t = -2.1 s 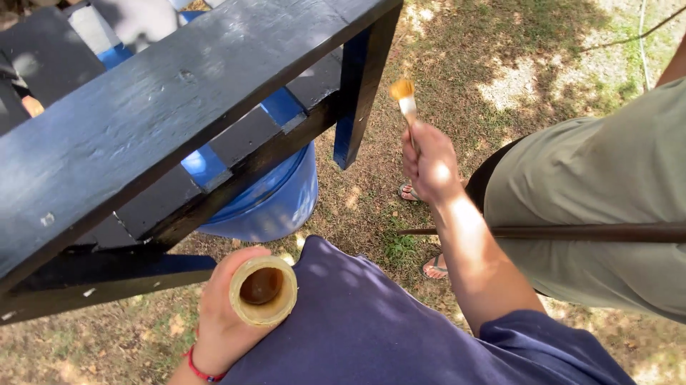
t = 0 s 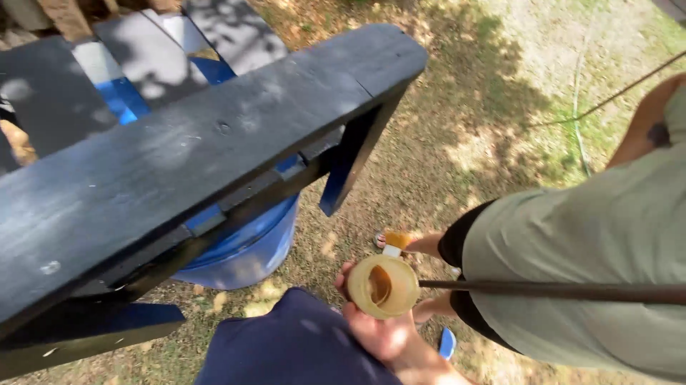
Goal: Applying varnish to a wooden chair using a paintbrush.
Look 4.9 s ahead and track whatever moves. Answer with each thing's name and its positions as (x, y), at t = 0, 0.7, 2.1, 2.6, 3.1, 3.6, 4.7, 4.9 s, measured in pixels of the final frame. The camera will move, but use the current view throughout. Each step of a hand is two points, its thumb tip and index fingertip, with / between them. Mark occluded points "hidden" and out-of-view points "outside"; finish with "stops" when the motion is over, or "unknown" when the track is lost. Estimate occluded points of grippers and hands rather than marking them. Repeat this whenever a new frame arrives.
glass varnish jar: (382, 286) (393, 299) (287, 302) (297, 307) (296, 308) (302, 304) (316, 277) (316, 270)
wooden-handled paintbrush: (391, 255) (406, 266) outside (343, 360) (345, 340) (349, 335) (380, 286) (396, 280)
right hand: (391, 275)/(357, 275) (393, 284)/(364, 278) outside outside/(359, 381) (342, 369)/(351, 350) (350, 355)/(344, 325) (433, 280)/(408, 279) (444, 276)/(425, 275)

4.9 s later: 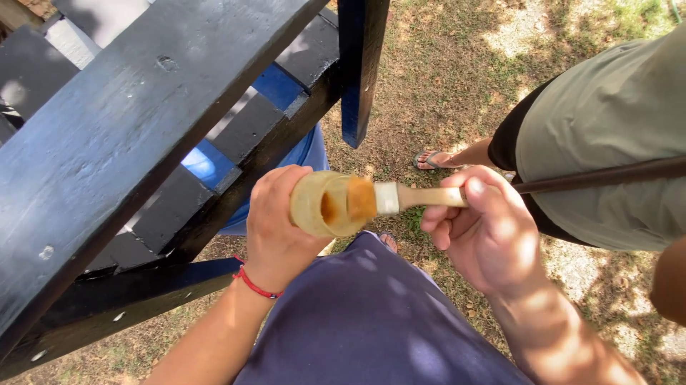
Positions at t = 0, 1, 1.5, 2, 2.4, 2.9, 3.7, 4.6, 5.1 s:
glass varnish jar: (327, 203) (320, 256) (330, 259) (325, 266) (322, 264) (314, 263) (300, 260) (297, 275) (304, 273)
wooden-handled paintbrush: (414, 197) (378, 132) (382, 133) (380, 122) (373, 135) (371, 128) (392, 103) (374, 152) (386, 123)
left hand: (344, 218)/(308, 173) (352, 253)/(309, 224) (362, 259)/(319, 226) (357, 263)/(313, 234) (352, 262)/(311, 233) (345, 258)/(304, 232) (334, 255)/(291, 228) (331, 266)/(285, 243) (337, 266)/(291, 243)
right hand: (470, 181)/(448, 184) (383, 137)/(381, 145) (386, 139)/(381, 146) (387, 127)/(380, 125) (378, 139)/(375, 146) (380, 134)/(375, 141) (398, 110)/(398, 122) (375, 155)/(376, 165) (391, 129)/(388, 139)

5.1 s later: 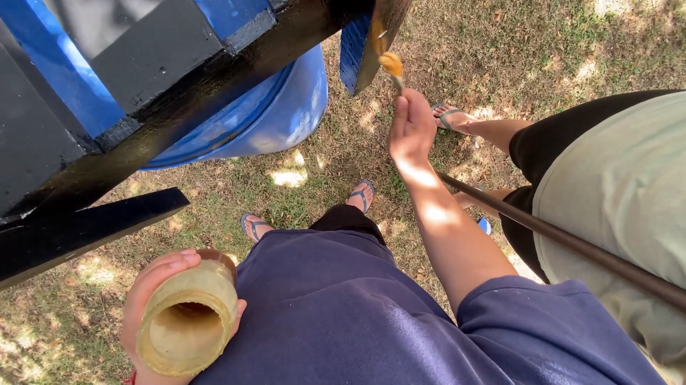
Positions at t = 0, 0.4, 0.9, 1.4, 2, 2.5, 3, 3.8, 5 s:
glass varnish jar: (191, 313) (189, 323) (172, 320) (165, 328) (166, 326) (167, 329) (177, 324) (164, 319) (213, 303)
wooden-handled paintbrush: (399, 86) (372, 105) (379, 114) (362, 126) (358, 105) (359, 114) (370, 95) (380, 106) (401, 65)
left hand: (247, 303)/(186, 262) (245, 310)/(182, 272) (232, 308)/(172, 271) (227, 312)/(165, 275) (226, 313)/(161, 275) (229, 316)/(168, 278) (237, 313)/(175, 272) (227, 304)/(163, 265) (277, 294)/(216, 240)
right hand: (402, 98)/(393, 108) (378, 110)/(372, 126) (382, 116)/(372, 128) (364, 127)/(355, 137) (364, 112)/(363, 130) (364, 115)/(357, 128) (375, 102)/(376, 122) (384, 110)/(378, 124) (413, 76)/(398, 96)

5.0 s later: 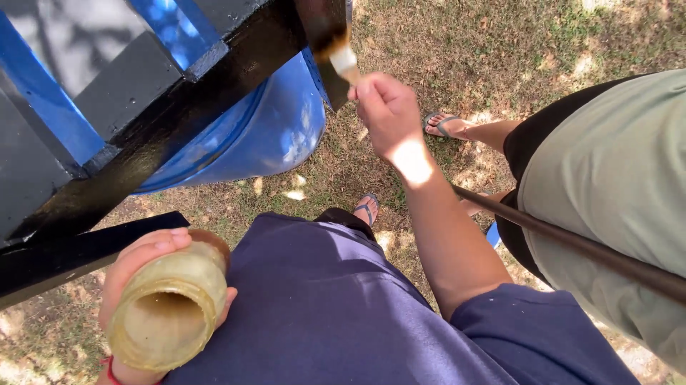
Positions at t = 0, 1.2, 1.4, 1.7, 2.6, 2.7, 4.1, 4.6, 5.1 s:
glass varnish jar: (171, 302) (134, 352) (145, 345) (121, 354) (98, 346) (104, 345) (22, 375) (25, 362) (16, 359)
wooden-handled paintbrush: (352, 75) (346, 97) (329, 45) (327, 54) (307, 120) (308, 123) (271, 118) (279, 123) (292, 128)
left hand: (237, 293)/(174, 243) (202, 330)/(131, 294) (209, 331)/(148, 285) (153, 329)/(120, 297) (151, 344)/(101, 304) (157, 343)/(107, 303) (64, 381)/(19, 328) (63, 371)/(25, 319) (49, 374)/(21, 313)
right hand: (364, 84)/(353, 103) (354, 104)/(345, 121) (344, 60)/(328, 85) (339, 83)/(325, 101) (302, 118)/(296, 128) (303, 128)/(298, 133) (266, 134)/(268, 155) (276, 139)/(280, 157) (292, 148)/(300, 152)

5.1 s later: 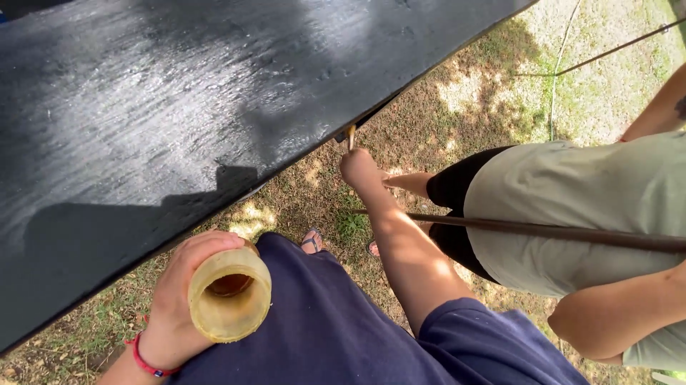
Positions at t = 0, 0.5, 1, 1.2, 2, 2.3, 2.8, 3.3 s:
glass varnish jar: (229, 292) (234, 288) (240, 282) (236, 280) (270, 276) (278, 282) (291, 286) (298, 280)
wooden-handled paintbrush: (350, 142) (349, 133) (363, 122) (370, 116) (414, 80) (398, 86) (447, 42) (494, 42)
left hand: (260, 305)/(239, 246) (261, 304)/(241, 245) (267, 298)/(249, 238) (264, 295)/(248, 237) (299, 290)/(281, 234) (304, 291)/(288, 238) (314, 294)/(304, 242) (321, 287)/(311, 238)
right hand: (351, 157)/(350, 161) (355, 162)/(354, 156) (394, 101)/(386, 115) (375, 114)/(367, 128) (406, 81)/(390, 94) (382, 91)/(371, 99) (434, 35)/(418, 52) (472, 51)/(457, 74)

